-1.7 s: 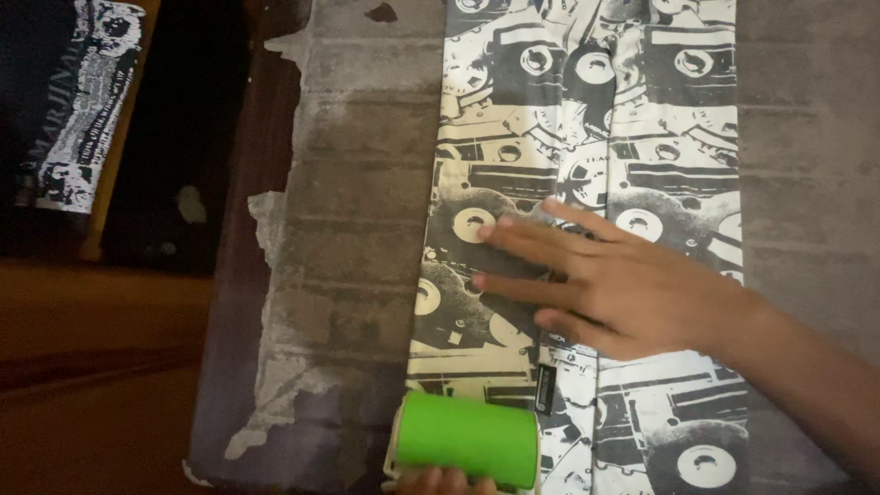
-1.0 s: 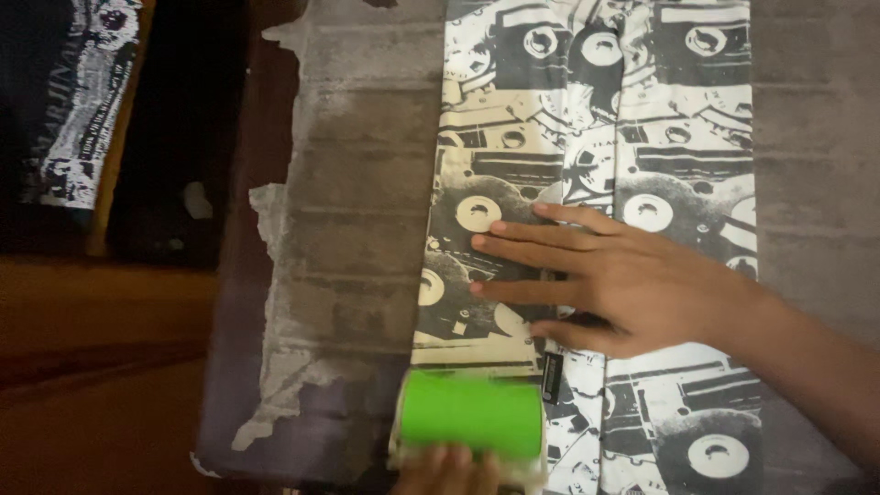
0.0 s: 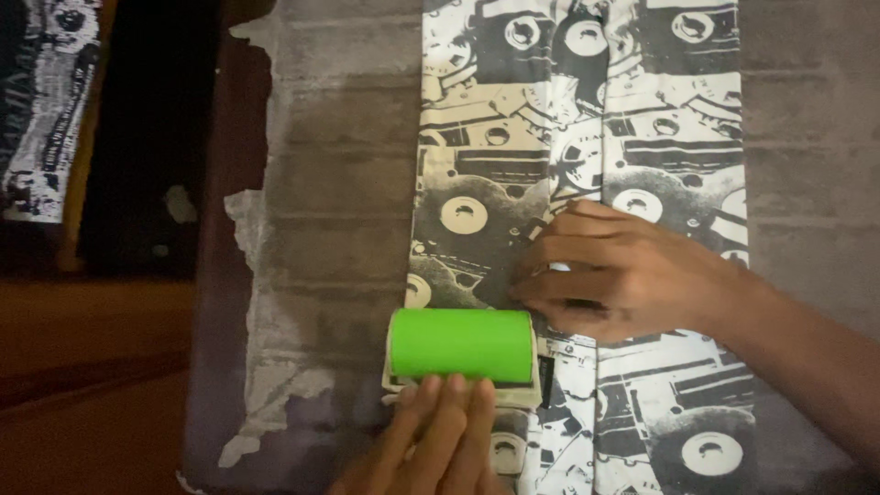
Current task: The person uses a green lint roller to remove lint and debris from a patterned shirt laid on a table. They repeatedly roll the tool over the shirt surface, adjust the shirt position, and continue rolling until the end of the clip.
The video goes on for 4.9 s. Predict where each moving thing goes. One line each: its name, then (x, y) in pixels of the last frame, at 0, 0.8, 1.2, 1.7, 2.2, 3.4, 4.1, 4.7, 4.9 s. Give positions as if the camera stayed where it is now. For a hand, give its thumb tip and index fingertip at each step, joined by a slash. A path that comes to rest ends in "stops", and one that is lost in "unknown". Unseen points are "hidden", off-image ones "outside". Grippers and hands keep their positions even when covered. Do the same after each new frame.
green lint roller with white handle: (461, 352) (461, 340) (457, 345) (465, 296) (459, 227) (463, 208) (463, 128) (465, 107) (466, 75)
left hand: (478, 459)/(465, 411) (497, 439)/(475, 381) (504, 432)/(484, 373) (477, 393)/(479, 333) (480, 333)/(475, 261) (470, 360)/(496, 259) (496, 224)/(482, 199) (500, 201)/(500, 179) (518, 168)/(508, 150)
right hand: (545, 308)/(527, 296) (529, 253)/(520, 216) (533, 245)/(517, 218) (547, 206)/(536, 192) (553, 199)/(534, 186) (560, 168)/(535, 136) (553, 163)/(540, 96) (555, 65)/(548, 47) (546, 45)/(542, 31)

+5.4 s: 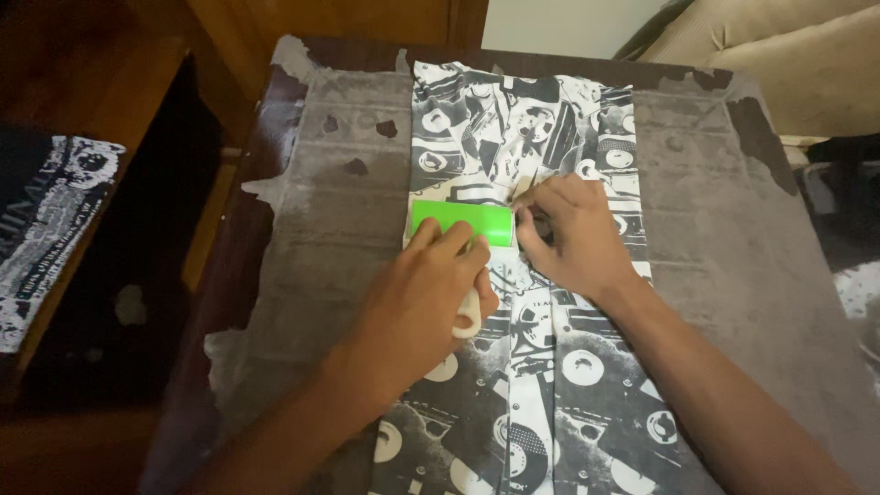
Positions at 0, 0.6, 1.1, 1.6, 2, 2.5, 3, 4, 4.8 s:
green lint roller with white handle: (461, 228) (459, 233) (455, 229) (465, 198) (462, 178) (462, 148) (451, 89) (597, 117) (760, 320)
left hand: (475, 290)/(475, 272) (478, 282)/(474, 273) (474, 273)/(464, 269) (488, 233)/(476, 235) (482, 221)/(471, 219) (482, 178)/(470, 177) (477, 130)/(472, 99) (574, 306)/(573, 194) outside/(493, 468)
right hand: (522, 219)/(519, 214) (527, 209)/(520, 194) (530, 212)/(523, 196) (526, 215)/(514, 181) (522, 218)/(513, 177) (518, 215)/(509, 172) (515, 149)/(513, 153) (593, 178)/(559, 185) (776, 361)/(776, 354)

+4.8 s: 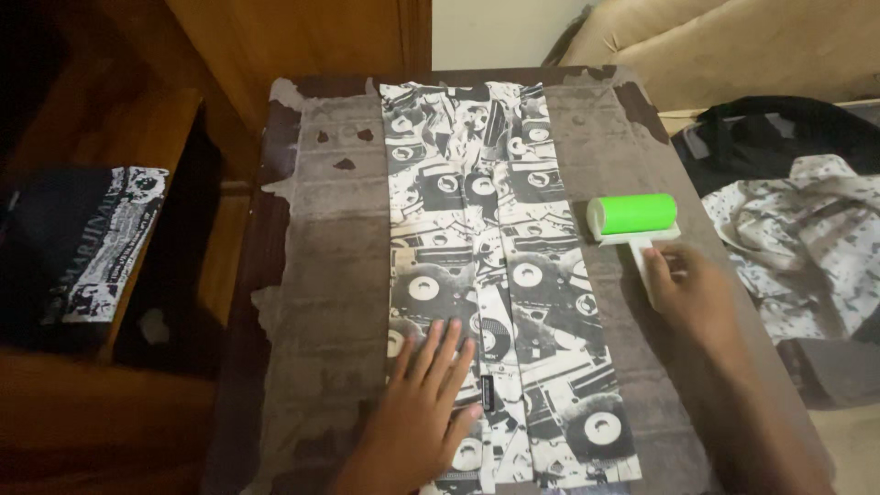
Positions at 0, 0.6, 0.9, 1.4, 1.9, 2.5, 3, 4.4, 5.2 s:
black-and-white cassette-print shirt: (488, 272) (488, 272) (486, 274) (474, 295) (469, 265) (469, 245) (466, 234) (468, 241) (473, 283)
left hand: (482, 407)/(466, 344) (476, 461)/(480, 420) (459, 473)/(464, 442) (445, 460)/(441, 455) (428, 326)/(434, 312) (417, 255)/(420, 252) (413, 220)/(409, 190) (399, 369)/(392, 367) (405, 436)/(400, 430)
right hand: (649, 249)/(656, 249) (545, 486)/(536, 447) (537, 476)/(532, 450) (537, 460)/(533, 448) (527, 344)/(509, 314) (538, 251)/(539, 244) (529, 237)/(524, 200) (559, 363)/(556, 352) (575, 421)/(571, 408)

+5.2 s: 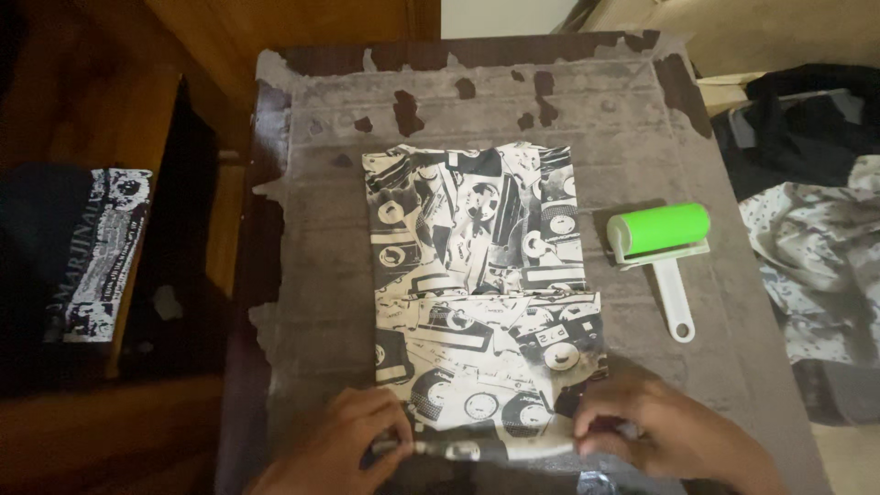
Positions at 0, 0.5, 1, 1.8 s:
green lint roller with white handle: (660, 237) (660, 237) (606, 368) (603, 379)
black-and-white cassette-print shirt: (481, 300) (484, 282) stops
left hand: (407, 459)/(402, 449) (545, 417)/(547, 366) (548, 404)/(531, 309) (525, 323)/(524, 265)
right hand: (584, 451)/(582, 435) (651, 277)/(681, 238) (629, 453)/(628, 404) (610, 459)/(613, 409)

